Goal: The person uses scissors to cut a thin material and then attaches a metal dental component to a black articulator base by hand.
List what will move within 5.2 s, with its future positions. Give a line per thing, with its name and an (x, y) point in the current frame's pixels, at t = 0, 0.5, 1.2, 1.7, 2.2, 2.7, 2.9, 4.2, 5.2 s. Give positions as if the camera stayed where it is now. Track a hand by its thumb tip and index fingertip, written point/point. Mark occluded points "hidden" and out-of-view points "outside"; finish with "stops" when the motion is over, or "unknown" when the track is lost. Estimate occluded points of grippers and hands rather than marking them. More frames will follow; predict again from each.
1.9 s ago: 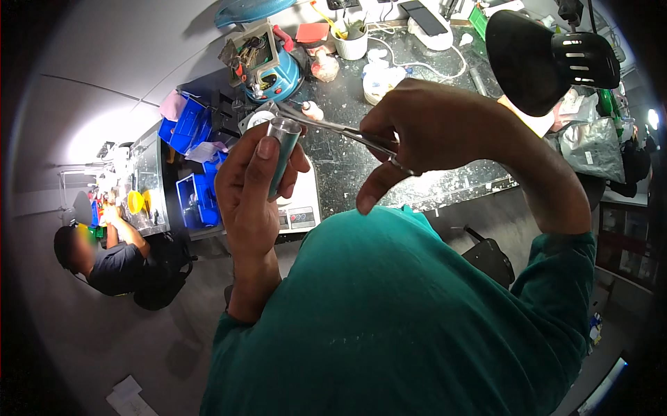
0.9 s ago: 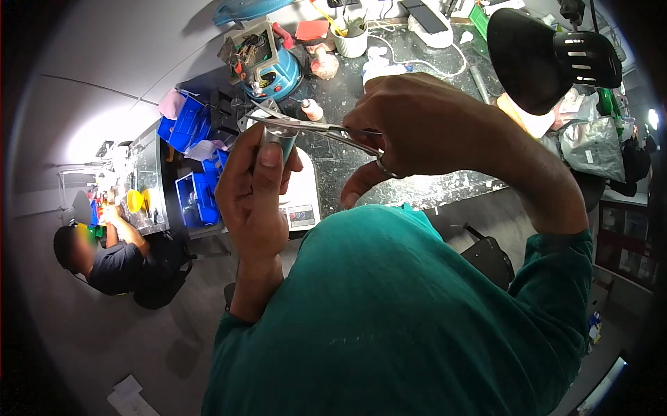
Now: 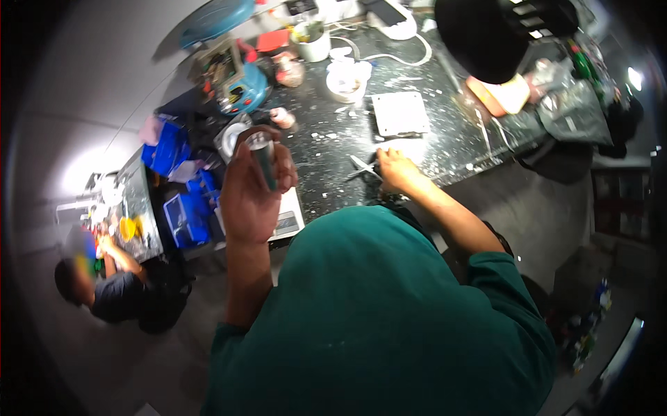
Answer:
small aluminium cartridge tube: (264, 160) (288, 157) (268, 164) (273, 155) (277, 130) (286, 146) (290, 162) (290, 180) (291, 185)
steel scissors: (367, 168) (366, 163) (360, 160) (351, 157) stops
metal pliers with curved handles: hidden (398, 79) (398, 79) (398, 79) (424, 81) (364, 141) (326, 168) (324, 191) (326, 193)
left hand: (232, 147)/(272, 136) (258, 135)/(302, 134) (266, 168)/(281, 163) (278, 154)/(284, 156) (295, 127)/(291, 124) (308, 138)/(307, 137) (312, 154)/(304, 152) (310, 167)/(300, 166) (305, 182)/(303, 172)
right hand: (383, 191)/(382, 151) (389, 178)/(377, 144) (371, 168)/(388, 174) (420, 93)/(420, 92) (438, 89)/(439, 86) (395, 132)/(367, 139) (353, 152)/(330, 179) (342, 174)/(335, 207) (346, 173)/(341, 207)

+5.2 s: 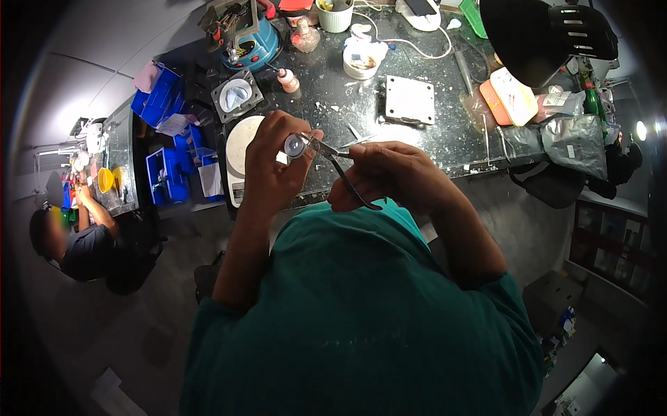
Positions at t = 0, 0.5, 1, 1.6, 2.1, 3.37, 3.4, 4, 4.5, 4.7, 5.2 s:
small aluminium cartridge tube: (294, 147) (297, 144) (295, 141) (370, 120) (349, 139) (282, 128) stops
metal pliers with curved handles: (335, 160) (339, 156) (336, 157) (404, 167) (387, 171) (318, 140) (319, 140) (318, 134) stops
left hand: (310, 146)/(310, 135) (312, 148)/(313, 134) (321, 131)/(307, 132) (387, 124)/(385, 112) (374, 138)/(363, 132) (305, 125)/(289, 119) (305, 126)/(290, 120) (301, 134)/(293, 121) (302, 128)/(290, 126) stops
right hand: (361, 143)/(346, 179) (361, 141)/(357, 175) (359, 140)/(345, 177) (422, 167)/(395, 184) (411, 181)/(386, 193) (346, 121)/(334, 152) (346, 120)/(336, 152) (346, 117)/(336, 148) (343, 119)/(339, 149) (345, 120)/(333, 146) (341, 115)/(331, 145)

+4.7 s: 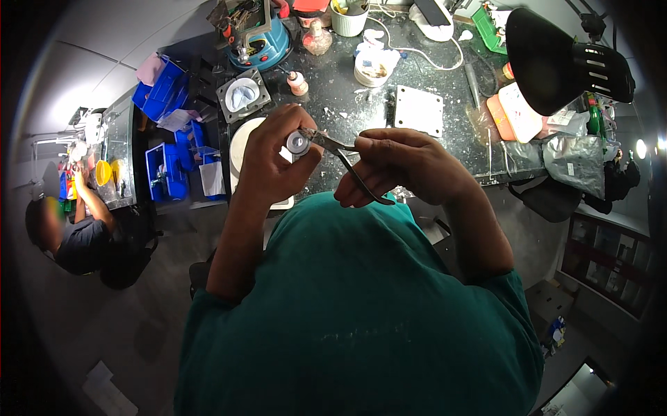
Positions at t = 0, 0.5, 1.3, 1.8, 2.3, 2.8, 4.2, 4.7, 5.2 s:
small aluminium cartridge tube: (297, 144) (297, 143) (294, 142) (300, 148) (296, 130) (295, 133) (298, 136) (298, 140) (298, 143)
left hand: (319, 142)/(305, 140) (322, 141)/(306, 141) (324, 141)/(300, 144) (320, 151)/(304, 142) (317, 127)/(307, 117) (312, 133)/(304, 123) (313, 141)/(304, 129) (315, 144)/(303, 136) (313, 150)/(304, 142)

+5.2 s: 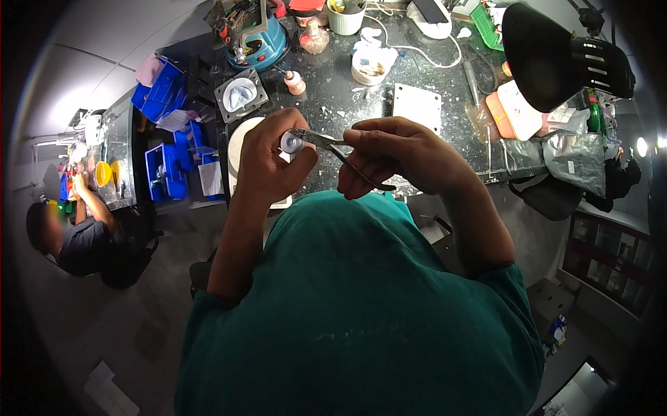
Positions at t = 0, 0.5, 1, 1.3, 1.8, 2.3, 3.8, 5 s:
small aluminium cartridge tube: (291, 142) (307, 136) (315, 141) (309, 150) (295, 144) (295, 142) (296, 148) (298, 140)
metal pliers with curved handles: (331, 147) (335, 136) (347, 146) (345, 160) (334, 164) (334, 157) stops
left hand: (306, 149)/(296, 142) (328, 131)/(312, 119) (335, 147)/(318, 126) (321, 155)/(316, 133) (297, 155)/(305, 141) (297, 153)/(304, 138) (296, 156)/(304, 145) (308, 144)/(307, 130)
right hand: (351, 129)/(342, 157) (361, 126)/(362, 154) (369, 139)/(367, 163) (371, 150)/(361, 176) (360, 154)/(346, 175) (357, 148)/(349, 175) (358, 143)/(348, 168) (356, 140)/(352, 167)

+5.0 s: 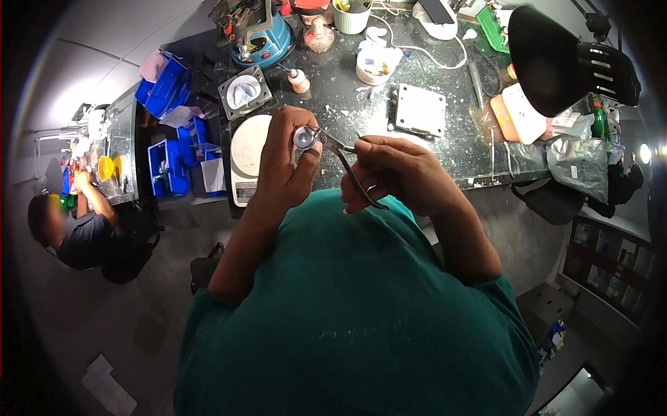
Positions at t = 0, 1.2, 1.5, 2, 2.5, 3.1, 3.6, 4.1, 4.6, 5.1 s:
small aluminium cartridge tube: (303, 139) (304, 146) (305, 147) (306, 150) (307, 153) (308, 153) (307, 132) stops
left hand: (313, 144)/(312, 130) (310, 155)/(312, 138) (308, 159)/(312, 139) (311, 163)/(314, 144) (313, 167)/(313, 146) (314, 167)/(313, 145) (319, 139)/(318, 121) (312, 141)/(311, 125) stops

